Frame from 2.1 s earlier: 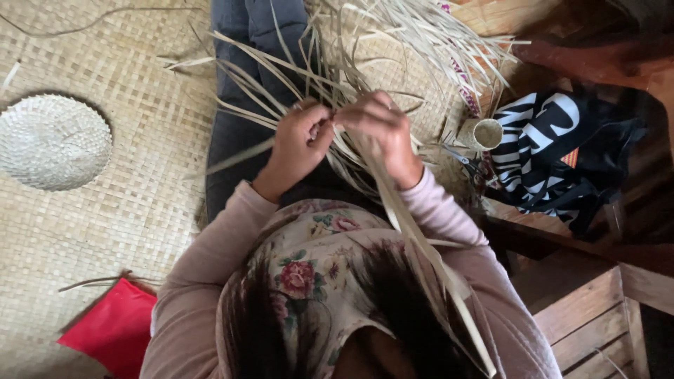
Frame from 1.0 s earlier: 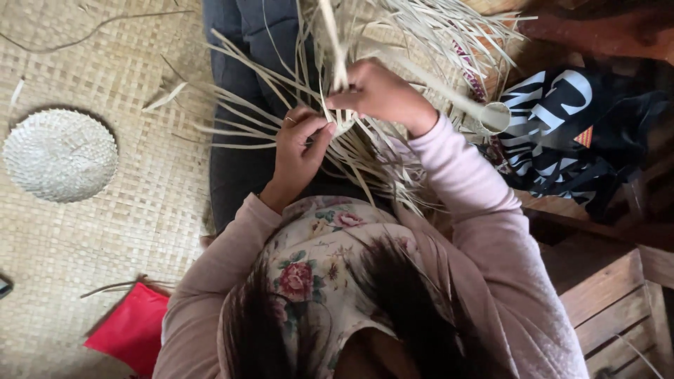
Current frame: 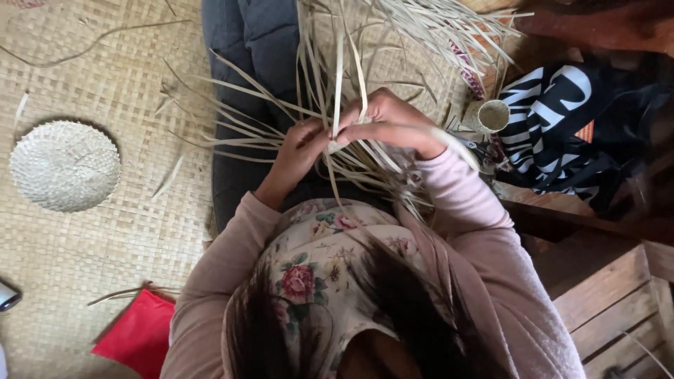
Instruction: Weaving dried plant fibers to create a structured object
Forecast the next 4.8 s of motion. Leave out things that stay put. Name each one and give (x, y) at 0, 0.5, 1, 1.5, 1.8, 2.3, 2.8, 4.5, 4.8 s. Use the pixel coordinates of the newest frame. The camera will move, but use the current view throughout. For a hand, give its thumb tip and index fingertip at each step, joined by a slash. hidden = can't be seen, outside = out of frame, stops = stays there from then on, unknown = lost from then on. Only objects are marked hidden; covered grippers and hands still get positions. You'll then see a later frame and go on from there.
partly woven piece with long loose fiber strips: (337, 139) (335, 141) (349, 132) (347, 129) (342, 131) (338, 128) (332, 139) (341, 136) (347, 142)
left hand: (331, 130)/(328, 148) (330, 125)/(321, 149) (345, 143)/(341, 147) (347, 142)/(345, 134) (343, 137)/(341, 129) (334, 132)/(340, 121) (336, 127)/(333, 139) (333, 138)/(333, 144) (340, 146)/(343, 149)
right hand: (342, 140)/(334, 137) (340, 134)/(334, 132) (341, 106)/(343, 106) (331, 98)/(335, 86) (333, 123)/(350, 125) (335, 122)/(340, 120) (349, 136)/(345, 142) (369, 156)/(363, 159) (347, 120)/(358, 120)

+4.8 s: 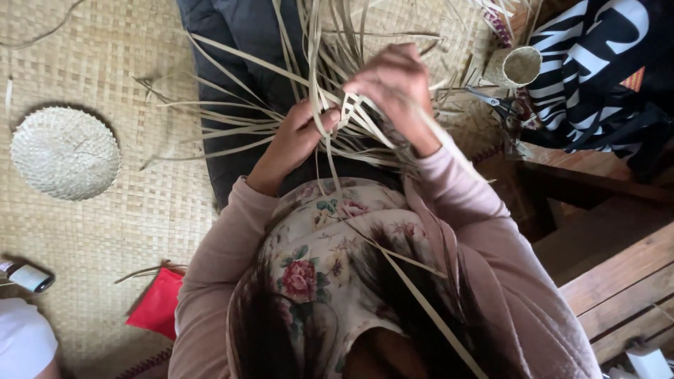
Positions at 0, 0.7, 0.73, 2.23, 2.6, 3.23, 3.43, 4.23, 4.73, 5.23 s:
partly woven piece with long loose fiber strips: (343, 112) (347, 107) (347, 107) (349, 110) (350, 108) (351, 106) (350, 100) (350, 98) (344, 101) (349, 109)
left hand: (336, 117)/(340, 119) (346, 113)/(343, 110) (347, 113)/(344, 108) (345, 110)/(340, 111) (337, 108)/(328, 114) (345, 109)/(341, 108) (343, 105)/(340, 103) (348, 99)/(332, 108) (346, 112)/(337, 105) (348, 118)/(347, 118)
right hand: (340, 86)/(354, 85) (357, 61)/(376, 29) (356, 67)/(370, 45) (350, 108)/(346, 95) (349, 106)/(344, 90) (342, 98)/(343, 91) (346, 87)/(348, 90) (353, 149)/(351, 156) (489, 59)/(485, 50) (348, 93)/(355, 94)

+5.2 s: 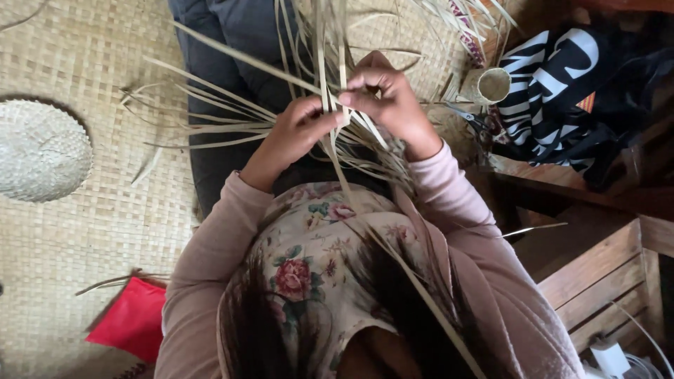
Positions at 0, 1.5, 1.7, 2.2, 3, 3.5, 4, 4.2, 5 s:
partly woven piece with long loose fiber strips: (341, 114) (340, 93) (341, 113) (349, 75) (325, 101) (336, 92) (344, 115) (348, 118) (341, 123)
left hand: (341, 123)/(339, 123) (344, 100)/(328, 111) (350, 112)/(336, 113) (345, 83)/(332, 104) (276, 87)/(267, 65) (322, 86)/(312, 82) (329, 119)/(332, 118) (337, 125)/(339, 122) (338, 117)/(342, 123)
right hand: (341, 99)/(348, 100) (344, 114)/(349, 106) (345, 110)/(351, 111) (289, 36)/(278, 85) (388, 169)/(377, 169) (361, 107)/(354, 73) (360, 118)/(389, 100) (370, 97)/(365, 73) (351, 119)/(344, 116)

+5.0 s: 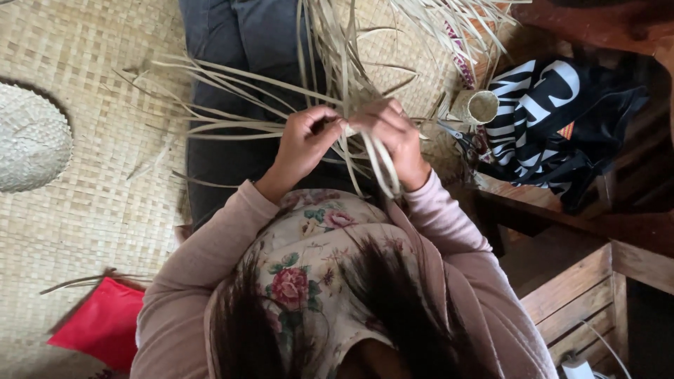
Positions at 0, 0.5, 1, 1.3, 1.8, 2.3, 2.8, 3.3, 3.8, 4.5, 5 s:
partly woven piece with long loose fiber strips: (348, 126) (350, 133) (347, 132) (360, 133) (361, 133) (356, 128) (356, 125) (359, 124) (356, 121) (357, 121) (349, 124)
left hand: (343, 120)/(346, 126) (342, 127)/(342, 133) (345, 132)/(345, 136) (351, 135)/(350, 132) (359, 133)/(347, 136) (354, 124)/(344, 132) (346, 120)/(332, 132) (355, 136)/(347, 137) (344, 123)/(346, 122) (351, 133)/(339, 132) (357, 131)/(351, 129)
right hand: (355, 123)/(348, 120) (349, 125)/(350, 119) (352, 144)/(348, 142) (358, 119)/(355, 118) (360, 123)/(358, 119) (360, 126)/(360, 125) (371, 132)/(359, 123) (348, 101)/(352, 99) (348, 95)/(348, 84) (363, 92)/(363, 93) (369, 177)/(374, 139)

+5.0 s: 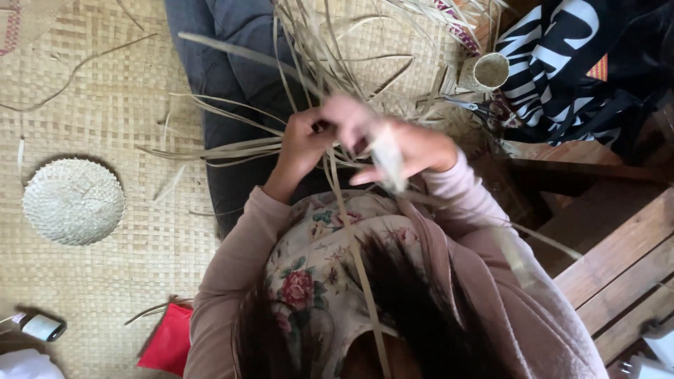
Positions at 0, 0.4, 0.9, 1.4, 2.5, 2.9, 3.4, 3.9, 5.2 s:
partly woven piece with long loose fiber strips: (335, 126) (338, 115) (339, 112) (333, 110) (305, 115) (318, 115) (310, 114) (320, 117) (318, 123)
left hand: (348, 131)/(343, 130) (346, 116)/(336, 116) (338, 102)/(335, 101) (321, 85)/(326, 96) (252, 97)/(236, 72) (293, 105)/(287, 118) (298, 124)/(292, 122) (304, 131)/(307, 131) (310, 126)/(316, 130)
right hand: (365, 172)/(351, 136) (456, 81)/(470, 72) (319, 193)/(308, 175) (333, 151)/(339, 80) (320, 144)/(296, 87) (359, 149)/(329, 151) (397, 145)/(385, 131) (329, 118)/(324, 86) (314, 108)/(314, 110)

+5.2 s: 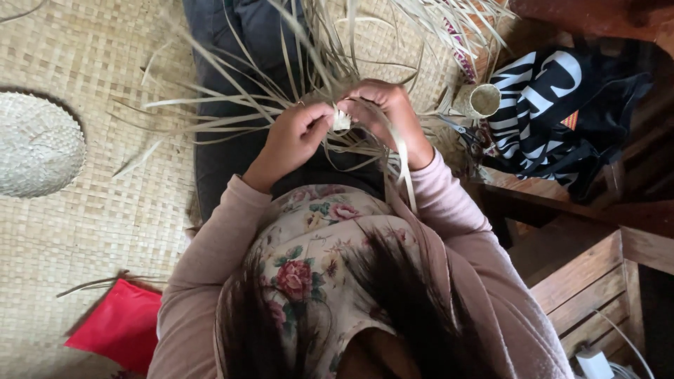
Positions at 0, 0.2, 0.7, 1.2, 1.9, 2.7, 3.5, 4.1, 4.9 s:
partly woven piece with long loose fiber strips: (339, 119) (340, 121) (336, 122) (335, 121) (333, 115) (333, 119) (320, 114) (335, 121) (329, 122)
left hand: (330, 120)/(334, 125) (324, 117)/(329, 122) (330, 118)/(331, 126) (329, 117)/(325, 115) (338, 133)/(336, 125) (323, 121)/(326, 111) (320, 117)/(322, 125) (342, 110)/(331, 130) (320, 101)/(319, 119)
right hand: (339, 103)/(337, 105) (339, 107)/(338, 104) (344, 128)/(340, 127) (338, 101)/(336, 94) (326, 94)/(330, 90) (335, 99)/(340, 102) (344, 168)/(319, 169) (386, 137)/(387, 128) (328, 84)/(311, 96)

